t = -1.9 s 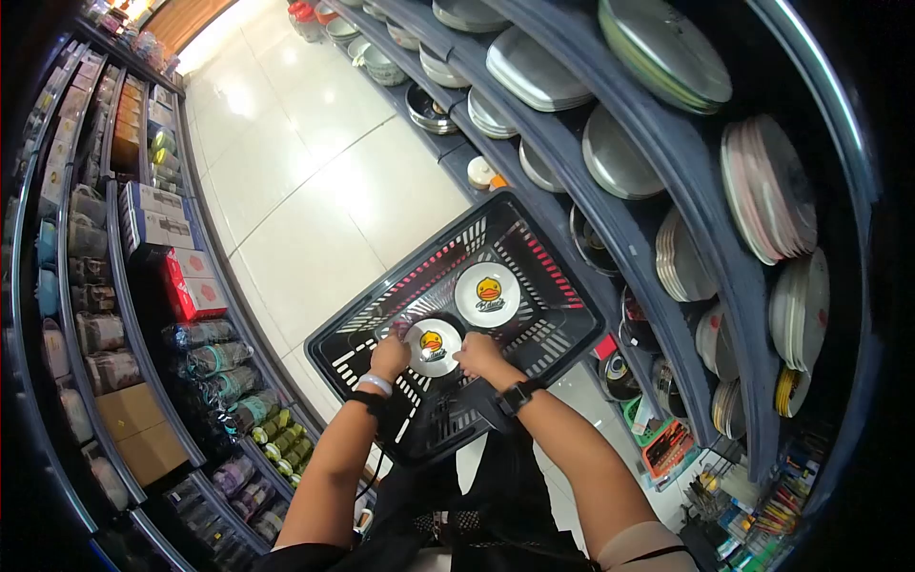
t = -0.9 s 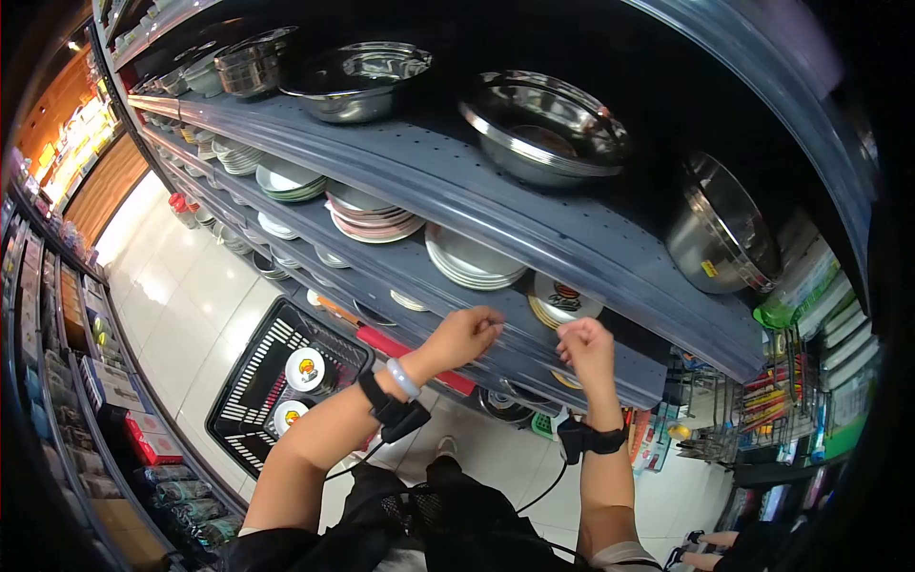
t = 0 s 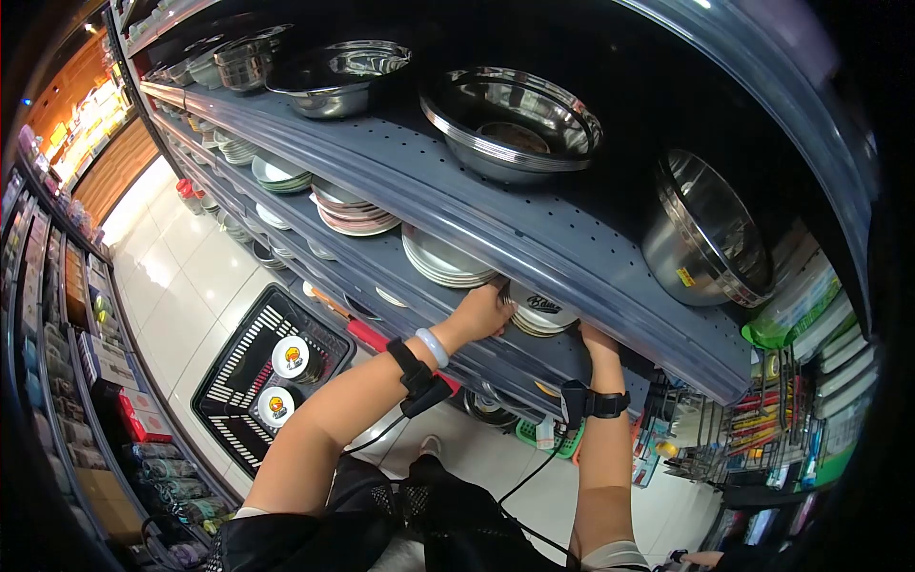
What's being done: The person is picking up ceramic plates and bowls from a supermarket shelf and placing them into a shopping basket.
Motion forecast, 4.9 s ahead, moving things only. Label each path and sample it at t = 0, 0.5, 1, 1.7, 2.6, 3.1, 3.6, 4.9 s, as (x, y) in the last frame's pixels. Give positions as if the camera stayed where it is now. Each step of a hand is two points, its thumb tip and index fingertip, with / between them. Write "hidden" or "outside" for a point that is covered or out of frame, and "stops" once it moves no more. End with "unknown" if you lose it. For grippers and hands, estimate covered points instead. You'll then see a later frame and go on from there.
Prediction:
small white duck plate: (545, 305) (479, 352) (270, 393) (274, 408) stops
small white duck plate: hidden (541, 300) (541, 300) (541, 300) (541, 300) (541, 300) (541, 300) (547, 318)
left hand: (515, 303)/(511, 280) (436, 351)/(438, 317) (253, 402)/(251, 386) (260, 409)/(260, 407) (255, 397)/(252, 392) (299, 377)/(300, 372) (449, 333)/(453, 323) (503, 326)/(497, 299)
right hand: (581, 301)/(589, 296) (528, 344)/(537, 341) (294, 376)/(299, 368) (290, 394)/(296, 392) (275, 395)/(280, 392) (320, 384)/(328, 377) (475, 366)/(480, 359) (589, 319)/(592, 319)

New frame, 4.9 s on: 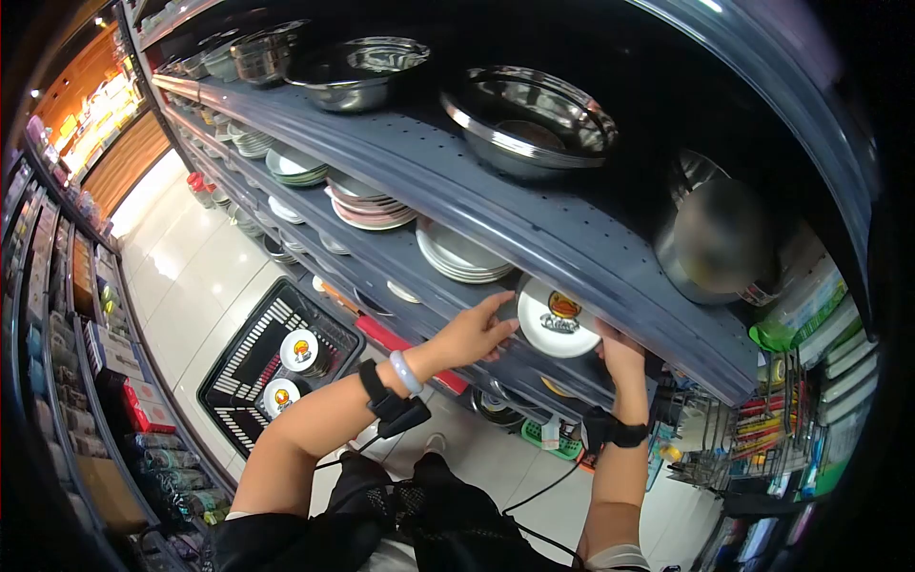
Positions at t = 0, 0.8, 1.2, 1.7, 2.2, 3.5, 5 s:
small white duck plate: (559, 315) (277, 394) stops
small white duck plate: hidden (551, 302) (551, 302) (551, 302) (551, 302) (551, 302) (391, 368)
left hand: (516, 321)/(510, 295) (260, 404)/(262, 396) (263, 401)/(263, 405) (268, 401)/(267, 400) (266, 400)/(262, 394) (517, 298)/(520, 293) (357, 386)/(355, 355)
right hand: (599, 317)/(602, 318) (298, 379)/(301, 371) (289, 387)/(294, 382) (296, 386)/(302, 382) (283, 388)/(288, 383) (585, 307)/(586, 309) (431, 357)/(439, 352)

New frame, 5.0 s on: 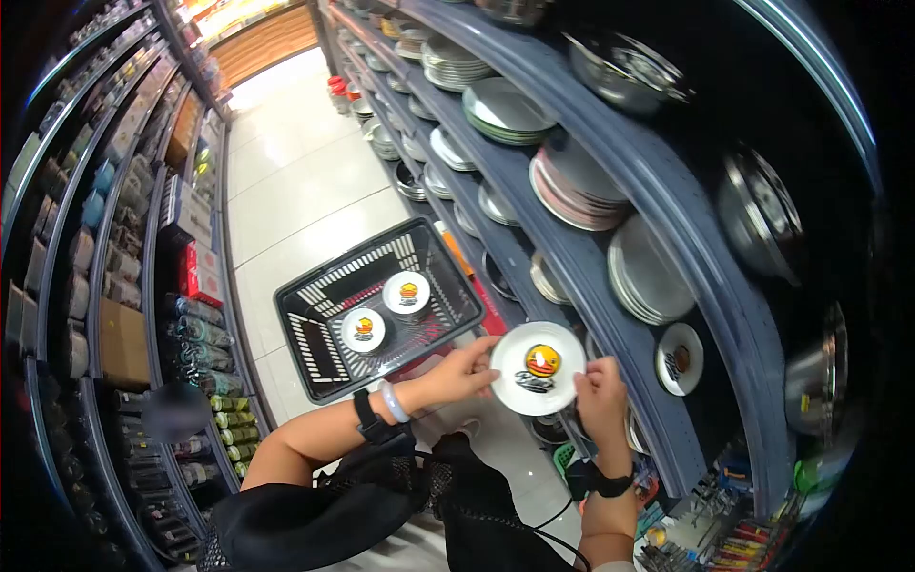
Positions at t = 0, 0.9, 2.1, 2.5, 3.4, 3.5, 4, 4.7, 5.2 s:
small white duck plate: (539, 368) (362, 333) (361, 329) (361, 329) (361, 329) (361, 329) (361, 329) hidden hidden
small white duck plate: (679, 359) (679, 359) (679, 359) (679, 359) (678, 371) (674, 381) (456, 351) (360, 329) (361, 328)
left hand: (498, 372)/(505, 338) (343, 334)/(342, 319) (392, 317)/(391, 309) (582, 358)/(587, 346) (659, 360)/(661, 341) (648, 377)/(648, 352) (420, 357)/(418, 343) (339, 332)/(339, 321) (342, 331)/(341, 322)
right hand: (580, 372)/(589, 371) (384, 329)/(392, 325) (412, 331)/(419, 327) (588, 386)/(590, 382) (693, 387)/(688, 388) (690, 402)/(689, 398) (493, 356)/(499, 346) (383, 329)/(388, 326) (385, 329)/(391, 326)

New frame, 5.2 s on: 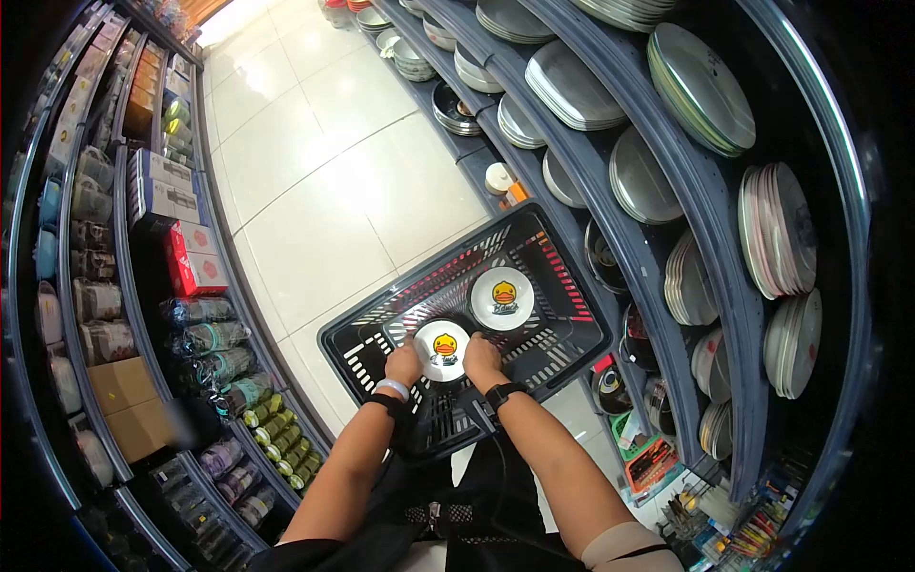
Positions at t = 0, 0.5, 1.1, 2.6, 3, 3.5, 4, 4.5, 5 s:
white plate with red flowers: (798, 342) (798, 342) (798, 342) (793, 362) (815, 397) (822, 441) (652, 453) (455, 362) (441, 357)
left hand: (414, 352)/(407, 336) (413, 351)/(394, 332) (641, 376)/(636, 360) (801, 333)/(794, 323) (819, 363)/(818, 332) (801, 429)/(814, 389) (549, 451)/(528, 408) (414, 350)/(394, 356) (410, 353)/(396, 353)
right hand: (474, 345)/(478, 338) (472, 346)/(476, 343) (642, 416)/(645, 403) (795, 355)/(797, 351) (819, 385)/(813, 384) (804, 431)/(807, 412) (672, 414)/(682, 374) (494, 356)/(505, 334) (482, 357)/(490, 341)

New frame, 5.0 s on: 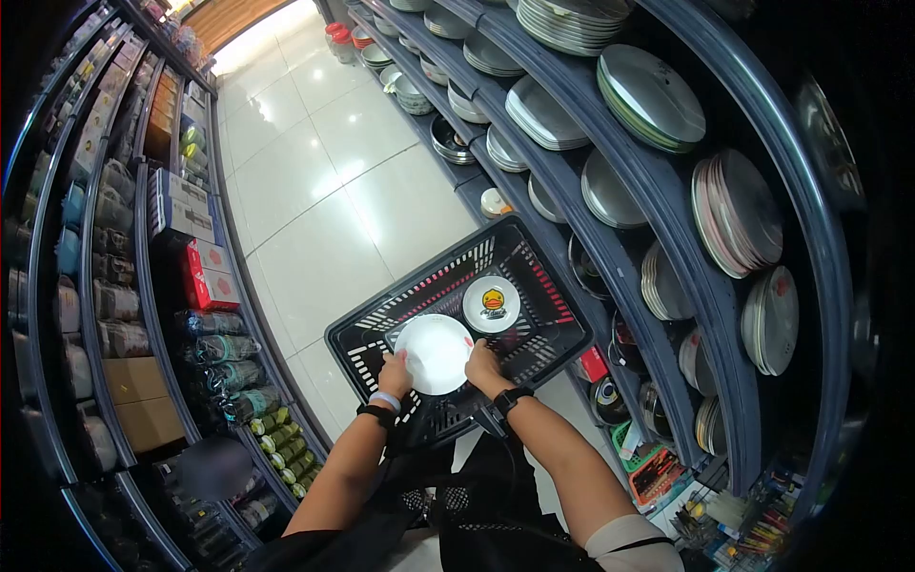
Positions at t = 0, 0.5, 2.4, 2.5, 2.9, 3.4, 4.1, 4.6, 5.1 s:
white plate with red flowers: (435, 353) (435, 352) (465, 364) (465, 364) (465, 364) (465, 364) (465, 364) hidden hidden
white plate with red flowers: (773, 319) (773, 319) (773, 319) (773, 319) (766, 338) (770, 338) (706, 374) (443, 347) (437, 352)
left hand: (408, 353)/(396, 354) (406, 362)/(405, 348) (766, 315)/(764, 293) (768, 301)/(759, 277) (760, 297)/(761, 274) (777, 295)/(780, 275) (660, 396)/(656, 355) (405, 364)/(388, 351) (404, 363)/(393, 354)
right hand: (474, 357)/(482, 343) (475, 356)/(483, 344) (787, 373)/(781, 372) (771, 350)/(772, 351) (781, 351)/(798, 340) (791, 351)/(795, 341) (739, 377)/(745, 363) (488, 340)/(499, 325) (473, 348)/(484, 337)

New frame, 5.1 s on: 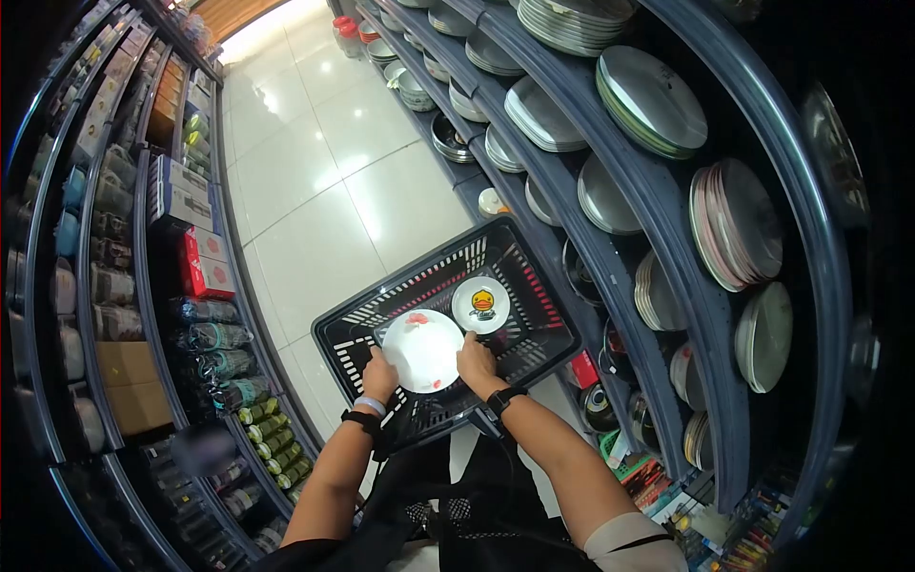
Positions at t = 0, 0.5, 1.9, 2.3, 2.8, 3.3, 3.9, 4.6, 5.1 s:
pale plate with green motif: (766, 336) (766, 336) (766, 336) (766, 336) (756, 347) (768, 356) (726, 403) (426, 354) (421, 352)
left hand: (390, 360)/(380, 350) (393, 360)/(381, 346) (524, 341)/(513, 313) (742, 348)/(737, 323) (748, 316)/(737, 299) (768, 325)/(763, 305) (679, 419)/(681, 382) (386, 372)/(373, 358) (388, 367)/(376, 353)
right hand: (460, 348)/(471, 338) (458, 349)/(471, 337) (576, 375)/(590, 351) (761, 399)/(761, 393) (777, 359)/(788, 346) (783, 371)/(794, 359) (745, 415)/(753, 390) (470, 354)/(477, 335) (460, 352)/(466, 340)

